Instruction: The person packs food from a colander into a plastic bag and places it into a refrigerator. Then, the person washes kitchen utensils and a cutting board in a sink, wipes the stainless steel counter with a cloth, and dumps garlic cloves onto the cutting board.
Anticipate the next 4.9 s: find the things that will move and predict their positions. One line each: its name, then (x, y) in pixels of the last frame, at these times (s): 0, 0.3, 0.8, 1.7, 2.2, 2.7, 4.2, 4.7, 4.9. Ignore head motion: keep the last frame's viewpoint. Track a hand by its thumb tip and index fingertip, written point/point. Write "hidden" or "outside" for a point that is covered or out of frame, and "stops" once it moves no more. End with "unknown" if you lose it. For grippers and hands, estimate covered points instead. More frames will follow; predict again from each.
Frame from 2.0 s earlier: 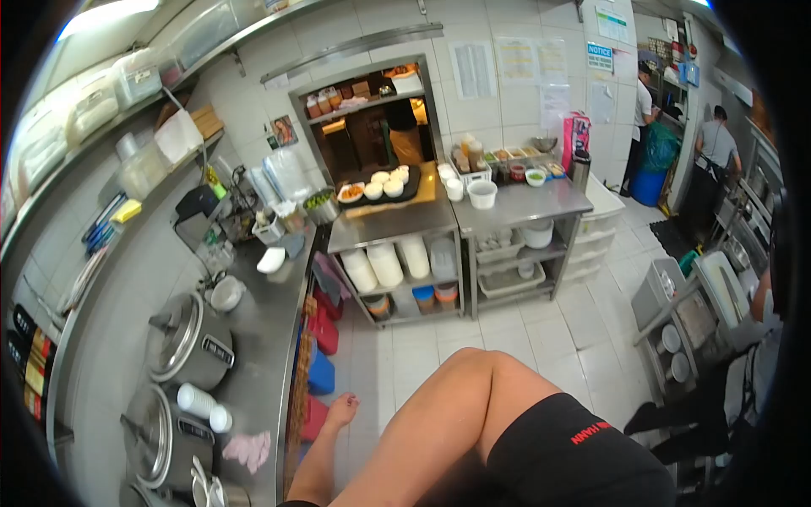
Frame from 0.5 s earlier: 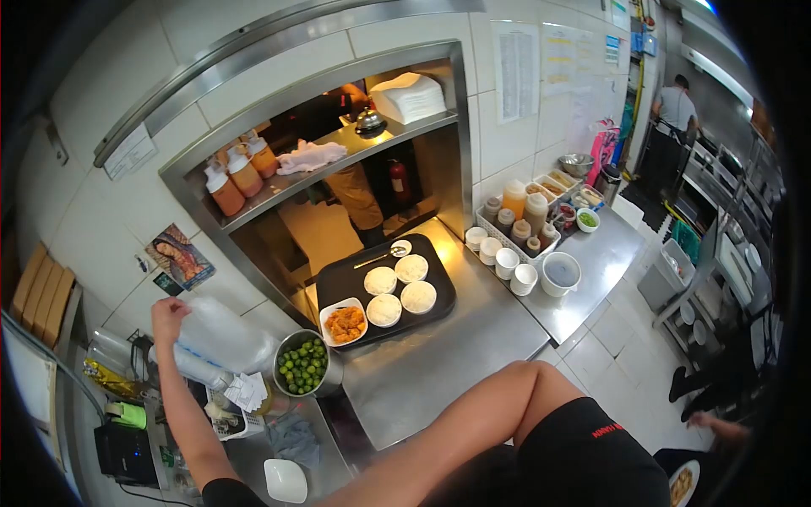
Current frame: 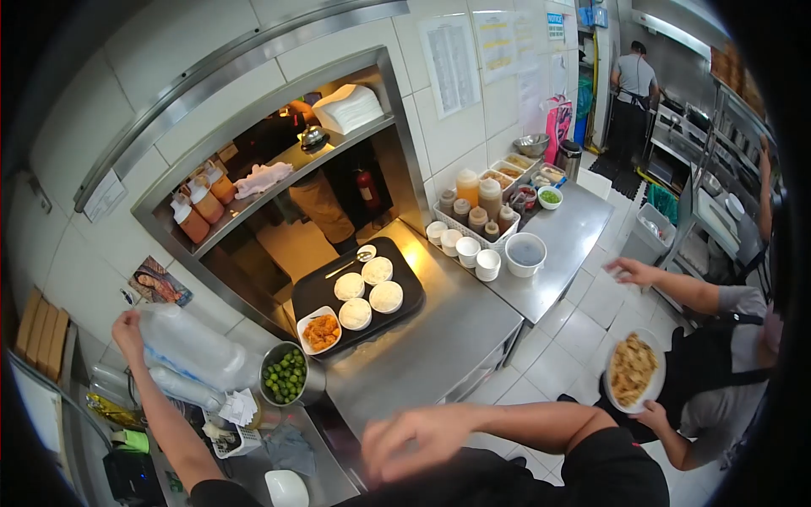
clear plastic bag: (175, 335) (147, 319) (543, 443) hidden hidden hidden hidden hidden hidden
left hand: (127, 308)/(125, 308) (94, 302)/(92, 299) (581, 470)/(572, 465) unknown
right hand: (396, 474)/(383, 472) (460, 436)/(460, 434) (591, 468)/(597, 450) unknown

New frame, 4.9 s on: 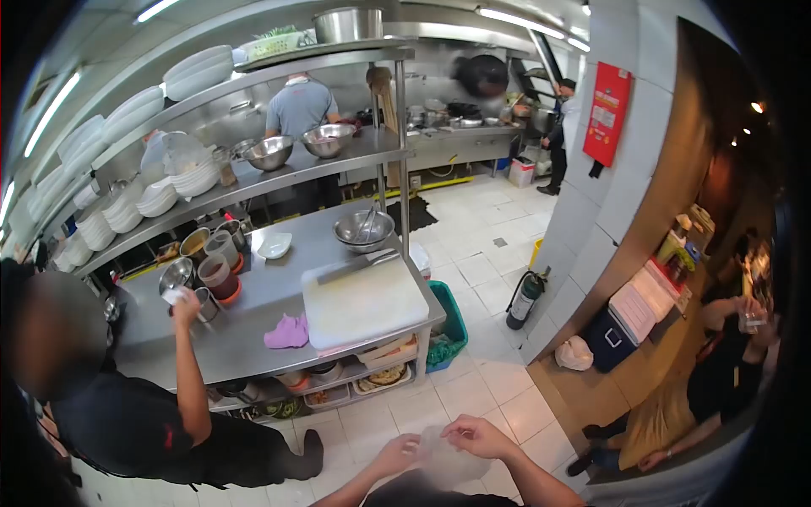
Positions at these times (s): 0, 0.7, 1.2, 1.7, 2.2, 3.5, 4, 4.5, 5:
clear plastic bag: (450, 459) (532, 307) (490, 240) (507, 171) (503, 159) (574, 152) (607, 152) (623, 161) (638, 160)
pile of raw peeled shrimp: hidden hidden hidden hidden hidden hidden (639, 162) (645, 198) (647, 190)
left hand: (426, 451)/(423, 435) (515, 302)/(503, 291) (477, 227)/(466, 225) (503, 165)/(502, 164) (497, 158)/(495, 158) (569, 147)/(569, 149) (608, 147)/(608, 148) (624, 156)/(624, 156) (641, 159)/(641, 160)
right hand: (456, 436)/(448, 432) (522, 281)/(517, 279) (490, 230)/(485, 226) (518, 180)/(517, 173) (517, 162)/(514, 161) (583, 155)/(581, 155) (624, 161)/(624, 162) (637, 203)/(635, 205) (642, 195)/(642, 199)

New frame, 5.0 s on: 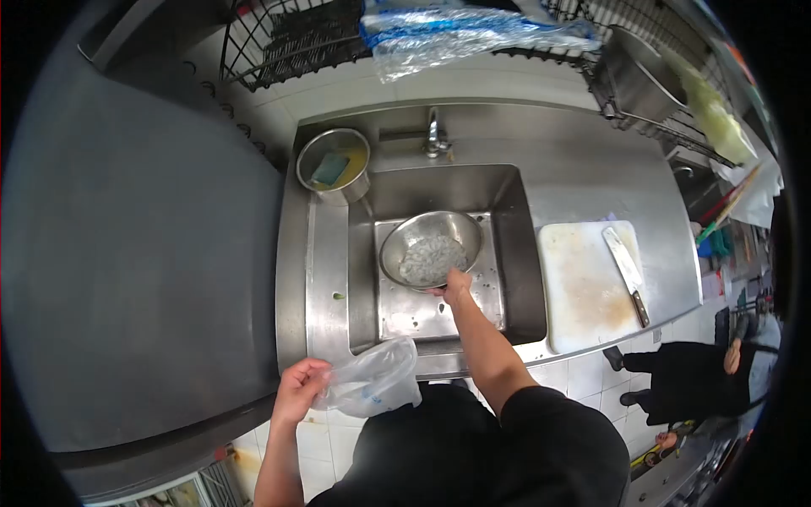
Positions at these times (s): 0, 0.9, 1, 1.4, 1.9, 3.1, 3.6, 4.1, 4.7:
clear plastic bag: (373, 380) (435, 438) (442, 439) (447, 414) (466, 362) (526, 357) stops
steel colander: (431, 248) (495, 312) (496, 310) (562, 287) (581, 286) stops
pile of raw peeled shrimp: (431, 259) (496, 330) (501, 334) (560, 305) (585, 298) (589, 292) (586, 290) (594, 282) (583, 288)
left hand: (327, 374)/(329, 368) (389, 431)/(391, 427) (392, 434)/(394, 430) (399, 402)/(400, 398) (482, 290)/(474, 298) (530, 301)/(524, 312) (534, 303)/(532, 310) (537, 304)/(531, 314) (538, 305)/(537, 310)
right hand: (447, 267)/(446, 265) (514, 366)/(518, 346) (514, 363)/(517, 344) (577, 346)/(579, 344) (616, 319)/(628, 311) (569, 279)/(570, 278) (564, 278)/(564, 280) (506, 228)/(499, 214) (571, 288)/(571, 289)

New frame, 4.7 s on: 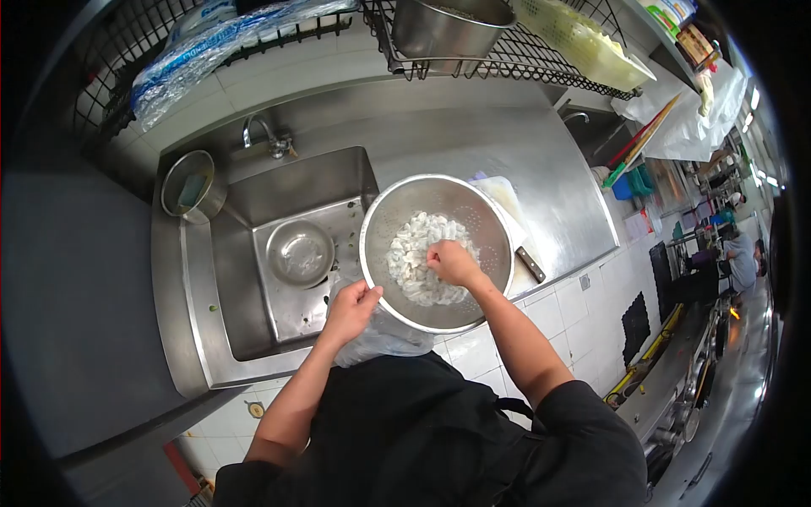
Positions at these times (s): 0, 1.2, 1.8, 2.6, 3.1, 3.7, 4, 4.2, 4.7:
clear plastic bag: (383, 340) (382, 339) (344, 323) (415, 288) (421, 286) (435, 307) (467, 300) stops
steel colander: (436, 253) (439, 245) (435, 253) (455, 236) (454, 236) (451, 240) (480, 222) (467, 221) (475, 205)
pile of raw peeled shrimp: (427, 259) (440, 250) (455, 267) (468, 275) (466, 271) (466, 251) (500, 247) (498, 221) (499, 201)
left hand: (379, 285)/(383, 290) (376, 294)/(376, 297) (349, 245)/(355, 246) (377, 279)/(380, 245) (388, 248)/(380, 240) (404, 265)/(387, 256) (437, 253)/(420, 245) (427, 258)/(412, 249) (425, 257)/(408, 236)
right hand: (432, 259)/(432, 259) (306, 219)/(286, 199) (383, 352)/(385, 324) (462, 304)/(476, 312) (457, 308)/(479, 309) (480, 300)/(485, 289) (514, 288)/(518, 270) (508, 294)/(512, 278) (516, 297)/(520, 280)

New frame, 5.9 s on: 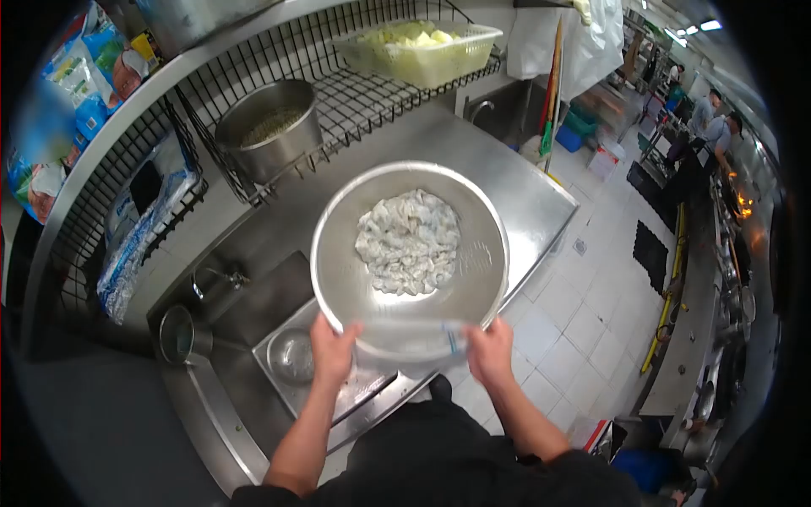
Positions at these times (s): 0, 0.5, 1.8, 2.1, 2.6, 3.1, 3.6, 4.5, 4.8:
clear plastic bag: (408, 347) (415, 390) (416, 384) (416, 384) (417, 386) (416, 385) (414, 377) (419, 333) (419, 304)
steel colander: (409, 261) (413, 321) (416, 320) (416, 320) (417, 318) (415, 319) (416, 309) (413, 224) (413, 201)
pile of raw peeled shrimp: (408, 242) (417, 324) (411, 322) (411, 323) (406, 336) (413, 323) (417, 313) (419, 269) (418, 247)
left hand: (360, 324)/(350, 305) (372, 363)/(367, 345) (371, 359)/(367, 346) (372, 359)/(367, 346) (373, 359)/(367, 346) (371, 359)/(365, 350) (374, 352)/(364, 348) (363, 303)/(353, 289) (365, 273)/(356, 260)
right hand: (467, 328)/(465, 314) (459, 361)/(459, 362) (444, 327)/(446, 327) (446, 321)/(448, 320) (357, 301)/(349, 283) (461, 369)/(467, 378) (461, 351)/(459, 343) (475, 303)/(472, 291) (471, 280)/(470, 270)

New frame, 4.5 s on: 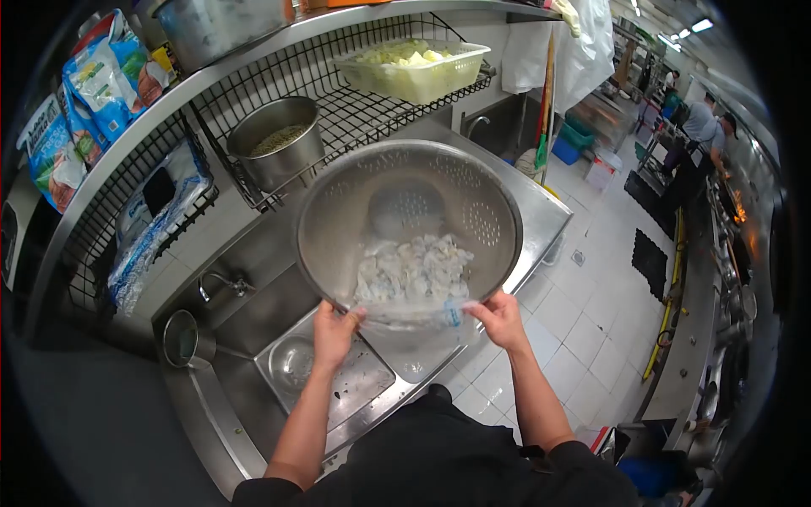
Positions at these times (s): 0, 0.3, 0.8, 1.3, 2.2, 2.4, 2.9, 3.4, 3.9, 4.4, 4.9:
clear plastic bag: (413, 332) (413, 305) (418, 291) (423, 306) (418, 337) (406, 350) (426, 327) (403, 359) (411, 368) (474, 405) (400, 345)
steel colander: (409, 233) (409, 211) (408, 227) (418, 231) (357, 215) stops
pile of raw peeled shrimp: (413, 271) (412, 252) (420, 296) (427, 316) (422, 355) (411, 360) (409, 364) (406, 369) (404, 373) (479, 407) (401, 350)
left hand: (360, 303)/(351, 291) (363, 276)/(354, 264) (368, 269)/(359, 255) (376, 283)/(367, 280) (420, 325)/(396, 285) (408, 320)/(397, 301) (410, 322)/(400, 298) (423, 331)/(423, 318) (409, 333)/(406, 328) (463, 387)/(462, 378) (382, 318)/(391, 305)
right hand: (466, 304)/(463, 292) (462, 282)/(462, 273) (457, 273)/(459, 263) (458, 282)/(456, 282) (378, 289)/(386, 291) (362, 314)/(375, 313) (393, 325)/(380, 305) (419, 340)/(422, 331) (442, 350)/(445, 351) (468, 376)/(463, 359) (395, 311)/(400, 316)

